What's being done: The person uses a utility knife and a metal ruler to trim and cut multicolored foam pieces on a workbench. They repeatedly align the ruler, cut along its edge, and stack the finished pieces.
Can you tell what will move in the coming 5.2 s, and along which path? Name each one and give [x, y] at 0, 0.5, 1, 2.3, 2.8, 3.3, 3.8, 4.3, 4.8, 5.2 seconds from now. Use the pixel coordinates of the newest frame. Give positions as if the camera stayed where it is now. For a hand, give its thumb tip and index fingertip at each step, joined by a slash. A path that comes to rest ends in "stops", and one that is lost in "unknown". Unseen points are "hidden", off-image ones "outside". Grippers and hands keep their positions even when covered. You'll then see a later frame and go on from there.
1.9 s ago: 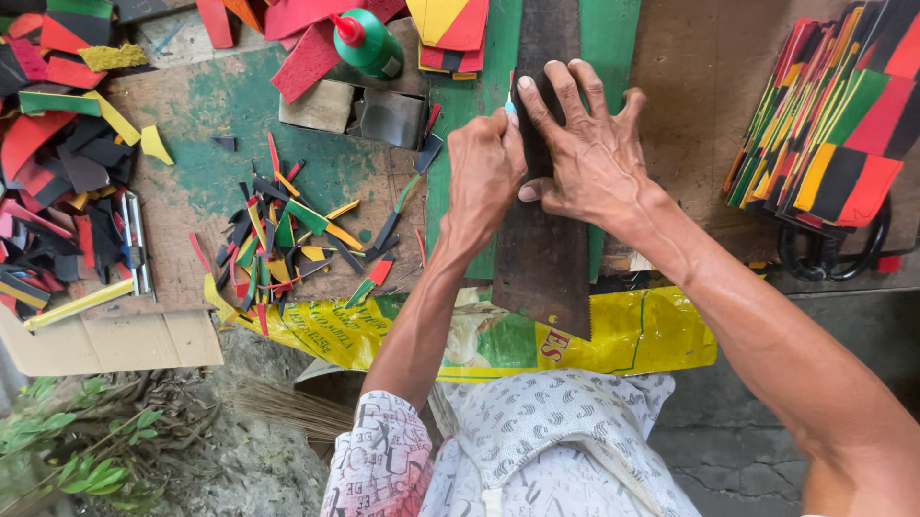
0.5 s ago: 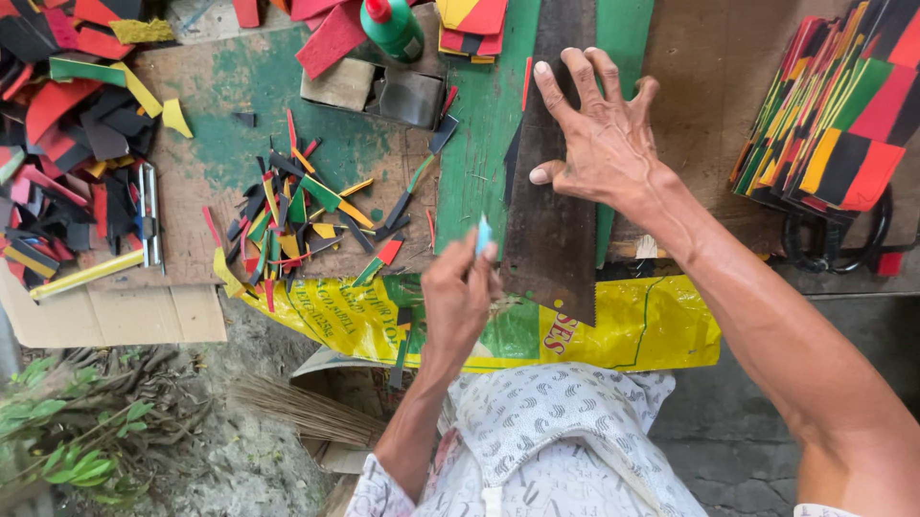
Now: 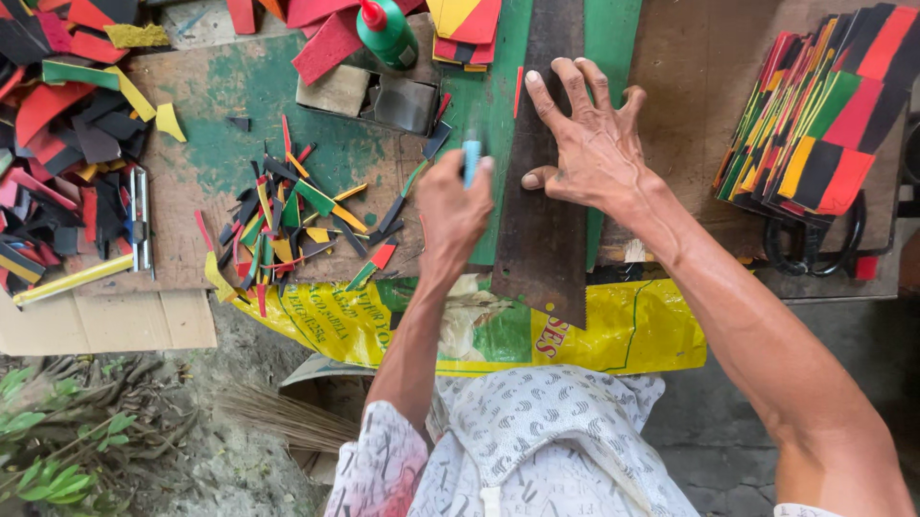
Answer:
blue utility knife: [471, 164] [492, 126] [482, 127] [455, 334] [446, 311] [426, 303] [463, 295] [313, 272] [346, 230] [345, 185]
dark metal saw blade used as a ruler: [546, 172] [546, 172] [546, 172] [546, 172] [520, 173] [498, 139] [564, 144] [514, 142] stops
green bottle with red nozzle: [388, 34] [388, 34] [388, 34] [388, 34] [388, 34] [388, 34] [388, 34] [388, 34] [373, 27] [414, 33]
patchwork foam panel with green and orange wedges: hidden hidden hidden hidden [558, 148] [558, 154] outside [911, 129] [897, 126] [897, 126]
small red foam sliver: [517, 92] [517, 92] [547, 58] [508, 126] hidden hidden hidden hidden hidden hidden
left hand: [484, 160]/[471, 167] [499, 124]/[498, 118] [505, 101]/[499, 103] [472, 313]/[475, 308] [458, 288]/[465, 288] [429, 285]/[440, 280] [484, 286]/[487, 280] [317, 268]/[312, 238] [354, 225]/[350, 204] [354, 184]/[343, 169]
right hand: [530, 188]/[533, 77] [531, 186]/[533, 79] [532, 183]/[534, 78] [521, 141]/[535, 84] [605, 116]/[610, 78] [583, 129]/[619, 73] outside [817, 79]/outside [373, 92]/outside [406, 69]/[382, 11]

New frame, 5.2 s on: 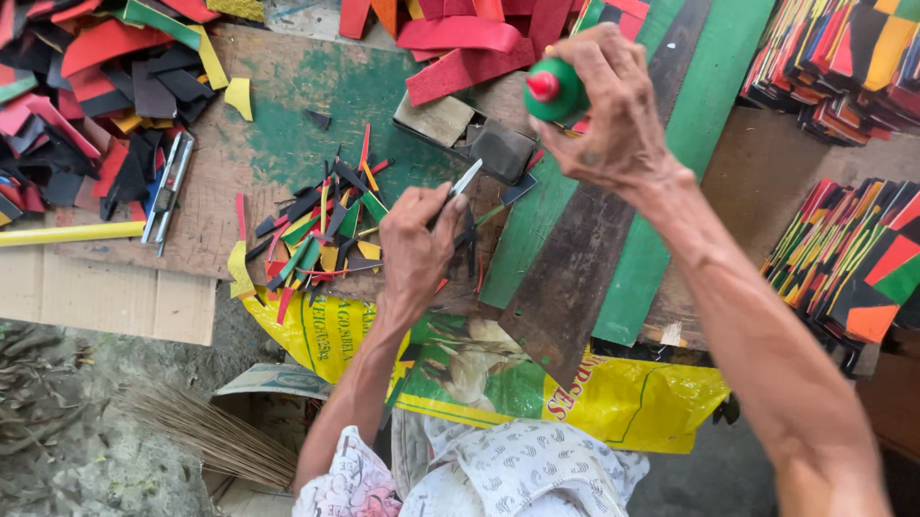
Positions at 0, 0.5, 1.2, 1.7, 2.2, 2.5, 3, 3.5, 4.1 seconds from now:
blue utility knife: [450, 198] [473, 181] [481, 184] [470, 171] [488, 186] [483, 175] [483, 175] [495, 199] [489, 217]
green bottle with red nozzle: [558, 92] [558, 140] [560, 139] [575, 97] [529, 77] [525, 83] [518, 83] [516, 91] [516, 91]
patchwork foam panel with yellow corner: [618, 17] [618, 17] [618, 17] [618, 17] [618, 17] [618, 17] [618, 17] [618, 17] [642, 43]
left hand: [461, 200]/[451, 183] [480, 183]/[471, 177] [481, 184]/[474, 179] [482, 186]/[476, 183] [488, 184]/[478, 177] [490, 184]/[482, 175] [489, 192]/[484, 186] [493, 192]/[488, 181] [492, 174]/[498, 201]
right hand: [546, 119]/[558, 69] [579, 142]/[554, 110] [570, 143]/[549, 118] [554, 149]/[557, 70] [520, 108]/[527, 34] [518, 114]/[525, 44] [508, 121]/[517, 47] [630, 57]/[672, 8] [636, 46]/[659, 27]

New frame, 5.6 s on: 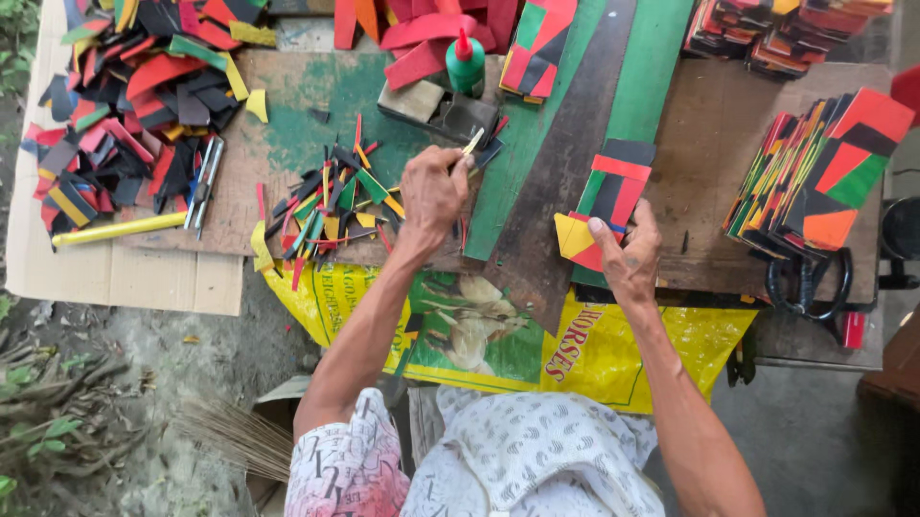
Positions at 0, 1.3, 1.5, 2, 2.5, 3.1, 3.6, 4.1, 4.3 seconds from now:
blue utility knife: [463, 159] [458, 264] [458, 300] [440, 268] [424, 250] [429, 255] [502, 313] [505, 308] [505, 306]
dark metal saw blade used as a ruler: [561, 165] [561, 165] [561, 165] [537, 167] [521, 163] [528, 174] [582, 219] stops
patchwork foam panel with yellow corner: [609, 205] [616, 214] [637, 217] [624, 209] [588, 200] [580, 187] [554, 171] stops
left hand: [457, 147]/[453, 147] [462, 267]/[458, 272] [490, 285]/[478, 285] [455, 255]/[456, 230] [430, 230]/[440, 219] [450, 236]/[456, 230] [523, 298]/[525, 293] [525, 291]/[528, 301] [526, 289]/[528, 302]
right hand: [593, 216]/[609, 197] [607, 222]/[615, 204] [628, 228]/[637, 203] [633, 229]/[670, 191] [581, 262]/[595, 228] [568, 253]/[588, 212] [586, 174]/[608, 138] [570, 176]/[584, 144] [570, 177]/[583, 143]

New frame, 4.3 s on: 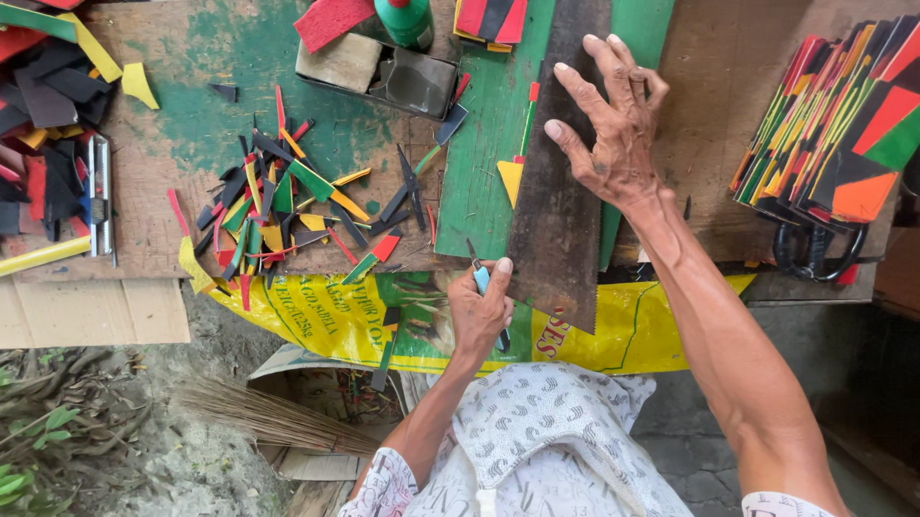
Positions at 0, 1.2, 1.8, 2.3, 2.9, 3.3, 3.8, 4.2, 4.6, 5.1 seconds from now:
blue utility knife: [484, 284] [485, 285] [483, 287] [480, 283] [480, 205] [523, 129] [519, 123] [521, 120] [520, 133] [516, 159]
left hand: [506, 263]/[510, 274] [508, 265]/[512, 279] [507, 263]/[510, 281] [505, 258]/[506, 281] [489, 208]/[485, 183] [525, 131]/[531, 118] [523, 121]/[524, 115] [526, 117]/[522, 131] [523, 129]/[520, 136] [521, 160]/[520, 160]
right hand: [547, 126]/[561, 73] [547, 125]/[557, 73] [545, 126]/[556, 75] [528, 189]/[552, 74] [529, 173]/[551, 85] [548, 170]/[549, 85] [538, 185]/[541, 95] [534, 188]/[544, 88] [537, 192]/[541, 88] [535, 198]/[545, 87]

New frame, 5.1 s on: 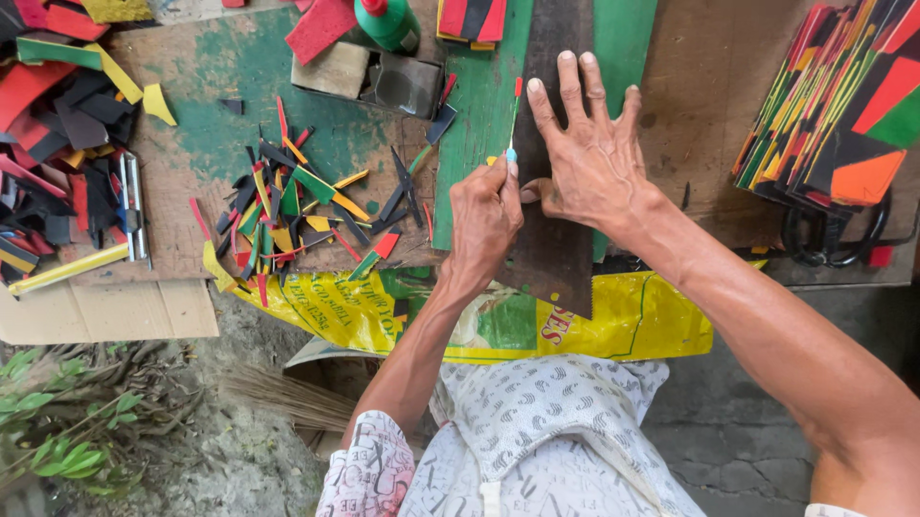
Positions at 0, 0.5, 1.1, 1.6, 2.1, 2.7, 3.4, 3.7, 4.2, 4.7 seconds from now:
blue utility knife: [510, 164] [501, 245] [482, 244] [513, 117] [515, 122] [505, 210] [502, 193] [504, 182] [508, 194] [503, 248]
left hand: [514, 164]/[515, 164] [504, 245]/[505, 236] [490, 231]/[490, 217] [513, 117]/[513, 108] [516, 121]/[515, 132] [507, 203]/[510, 199] [502, 201]/[508, 190] [506, 184]/[508, 188] [508, 208]/[507, 211] [503, 253]/[504, 245]
right hand: [534, 200]/[538, 85] [528, 199]/[539, 84] [526, 199]/[539, 84] [532, 189]/[533, 87] [535, 186]/[535, 83] [526, 190]/[540, 82] [528, 193]/[533, 86] [526, 189]/[533, 81] [529, 185]/[521, 90] [529, 190]/[522, 94]

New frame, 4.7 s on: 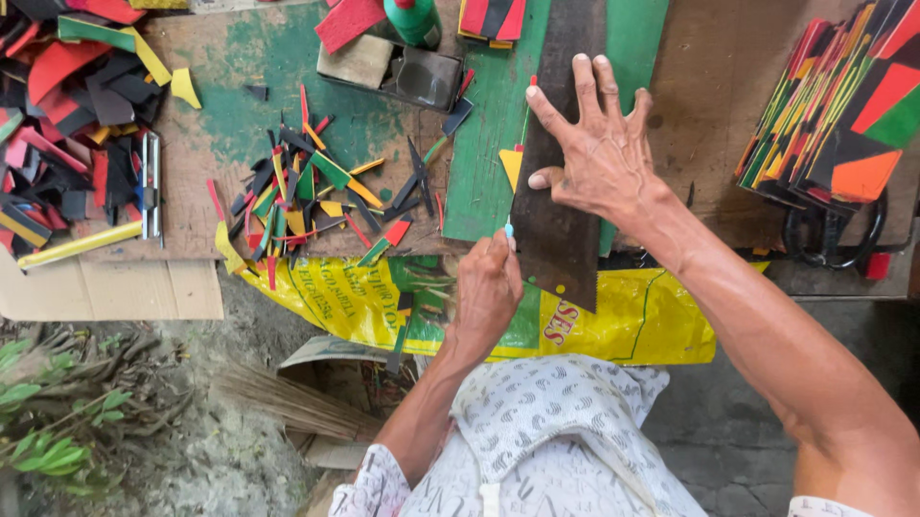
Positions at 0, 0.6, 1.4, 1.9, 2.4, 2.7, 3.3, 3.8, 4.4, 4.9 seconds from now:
blue utility knife: [509, 238] [491, 162] [433, 274] [401, 270] [444, 255] [454, 247] [450, 258] stops
dark metal saw blade used as a ruler: [563, 158] [563, 158] [531, 148] [462, 136] [553, 111] [569, 96] [554, 119] stops
patchwork foam panel with yellow corner: [522, 135] [522, 135] [541, 130] [553, 127] outside outside outside stops
patchwork foam panel, red and black with green patch: [492, 17] [492, 17] [492, 17] [492, 17] [492, 17] [492, 17] [492, 17] [492, 17] outside outside
left hand: [508, 243]/[510, 235] [508, 161]/[492, 168] [457, 252]/[460, 248] [408, 242]/[420, 239] [470, 245]/[471, 242] [482, 240]/[482, 236] [476, 244]/[479, 248] stops
right hand: [535, 184]/[532, 90] [531, 183]/[554, 75] [597, 98]/[622, 38] [561, 118]/[595, 37] outside [896, 69]/outside [591, 5]/outside outside outside outside

